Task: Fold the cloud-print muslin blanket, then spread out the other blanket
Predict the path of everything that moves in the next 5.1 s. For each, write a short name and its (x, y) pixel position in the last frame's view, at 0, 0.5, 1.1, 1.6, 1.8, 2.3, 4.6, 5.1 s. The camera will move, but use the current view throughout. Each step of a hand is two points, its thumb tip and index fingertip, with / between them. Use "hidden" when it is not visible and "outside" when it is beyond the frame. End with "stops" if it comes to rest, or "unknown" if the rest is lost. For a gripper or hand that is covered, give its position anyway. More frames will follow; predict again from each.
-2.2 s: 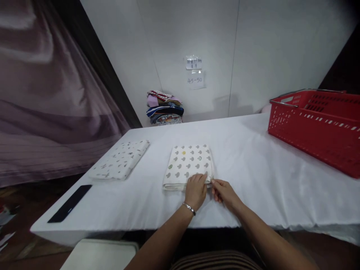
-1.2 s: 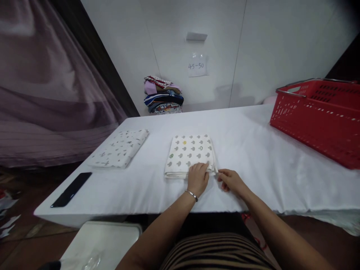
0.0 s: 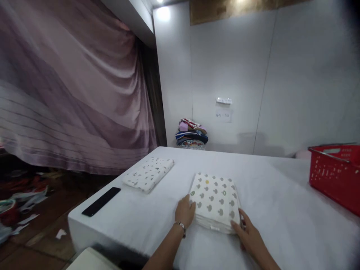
white cloud-print muslin blanket: (214, 200) (219, 202) (218, 200) (217, 199) (218, 198) (217, 199) (225, 202) (226, 203)
left hand: (192, 202)/(189, 195) (200, 212)/(197, 200) (199, 227)/(204, 219) (207, 227)/(210, 222) (206, 225)/(207, 225) (211, 218)/(211, 223) unknown
right hand: (234, 220)/(237, 209) (251, 225)/(249, 215) (239, 237)/(232, 218) (233, 231)/(224, 218) (234, 235)/(224, 220) (230, 223)/(223, 212) (247, 195)/(248, 192) (243, 191)/(243, 191)

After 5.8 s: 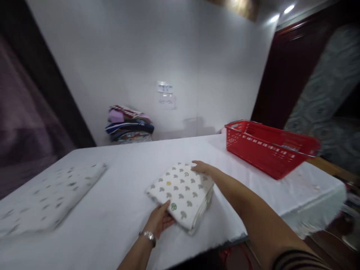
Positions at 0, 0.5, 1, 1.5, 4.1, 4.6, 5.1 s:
white cloud-print muslin blanket: (183, 192) (184, 194) (177, 201) (176, 202) (194, 185) (186, 186) (159, 197)
right hand: (191, 170)/(191, 162) (186, 170)/(188, 163) (174, 195)/(166, 184) (177, 212)/(168, 192) (200, 192)/(190, 183) (191, 185)/(185, 182) (157, 202)/(156, 195)

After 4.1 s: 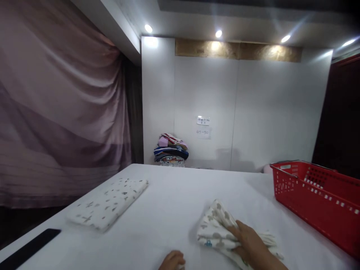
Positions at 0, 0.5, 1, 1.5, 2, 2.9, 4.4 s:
white cloud-print muslin blanket: (231, 235) (223, 232) (193, 234) (194, 233) (194, 240) (194, 238) (191, 241)
right hand: (240, 250)/(226, 230) (229, 233)/(221, 226) (191, 239)/(190, 229) (208, 219)/(203, 203) (215, 237)/(222, 223) (229, 260)/(230, 244) outside/(226, 252)

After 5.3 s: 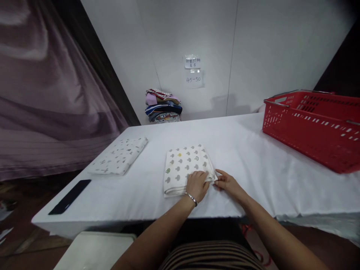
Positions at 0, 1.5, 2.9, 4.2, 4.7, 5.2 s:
white cloud-print muslin blanket: (187, 168) (187, 170) (191, 172) (187, 164) (189, 169) (201, 172)
left hand: (208, 182)/(209, 175) (177, 181)/(175, 171) (182, 158)/(177, 154) (171, 162)/(166, 156) (169, 171)/(169, 172) (186, 178)/(187, 179)
right hand: (215, 183)/(214, 170) (202, 176)/(200, 163) (190, 157)/(194, 149) (198, 157)/(204, 151) unknown

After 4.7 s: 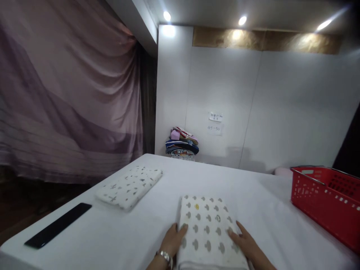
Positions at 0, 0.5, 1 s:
white cloud-print muslin blanket: (208, 229) (226, 241) (225, 239)
left hand: (185, 225)/(181, 225) (208, 244)/(205, 246) (212, 245)/(207, 244)

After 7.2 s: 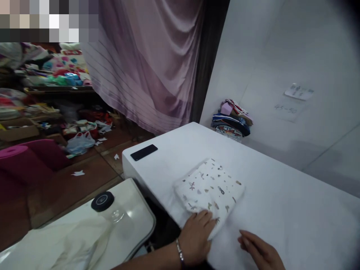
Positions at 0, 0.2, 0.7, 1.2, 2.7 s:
white blanket with small mixed motifs: (209, 193) (209, 195) (209, 193) (215, 200) (240, 197)
left hand: (214, 249)/(220, 227) (196, 218)/(197, 204) (182, 187)/(179, 181) (233, 247)/(247, 239) (216, 169)/(215, 164)
right hand: (244, 243)/(239, 236) (236, 234)/(230, 226) (205, 214)/(203, 199) (240, 207)/(229, 197) (270, 250)/(260, 237)

